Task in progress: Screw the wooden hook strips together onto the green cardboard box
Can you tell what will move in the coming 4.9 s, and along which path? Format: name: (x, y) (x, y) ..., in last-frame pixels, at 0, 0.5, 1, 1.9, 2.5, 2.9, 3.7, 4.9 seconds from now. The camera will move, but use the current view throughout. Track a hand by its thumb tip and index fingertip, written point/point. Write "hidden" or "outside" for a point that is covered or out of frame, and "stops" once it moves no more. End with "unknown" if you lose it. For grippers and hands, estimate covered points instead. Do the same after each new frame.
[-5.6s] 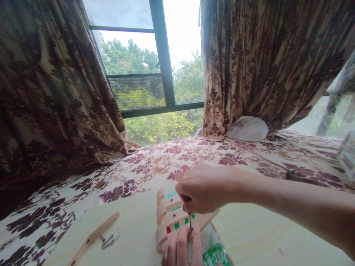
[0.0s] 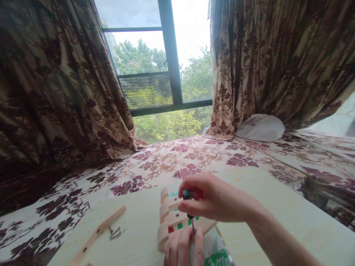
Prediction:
right hand: (183, 206)/(186, 207) (185, 206)/(179, 206) (182, 204)/(181, 207) (185, 204)/(188, 207) (184, 209)/(184, 213) (186, 208)/(184, 207) (187, 195)/(190, 198) (184, 204)/(189, 208)

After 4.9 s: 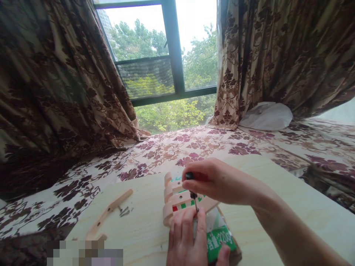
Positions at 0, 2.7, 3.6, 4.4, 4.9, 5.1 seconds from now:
left hand: (219, 243)/(203, 211) (216, 241)/(202, 210) (214, 244)/(201, 212) (178, 223)/(171, 202) (172, 217)/(168, 210) (181, 225)/(177, 213)
right hand: (186, 184)/(191, 188) (186, 188)/(184, 190) (184, 190)/(182, 193) (183, 181)/(193, 184) (190, 184)/(199, 188) (189, 185)/(195, 188)

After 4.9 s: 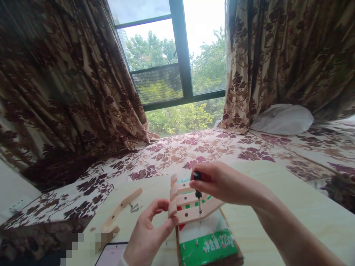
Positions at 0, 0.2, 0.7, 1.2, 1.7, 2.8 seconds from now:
left hand: (177, 214)/(173, 208) (184, 223)/(182, 211) (185, 223)/(182, 213) (184, 222)/(183, 212) (184, 222)/(182, 214) (183, 221)/(180, 214)
right hand: (193, 185)/(202, 189) (192, 186)/(198, 188) (191, 191)/(193, 192) (194, 191)/(195, 192) (190, 188)/(197, 193) (193, 180)/(200, 185)

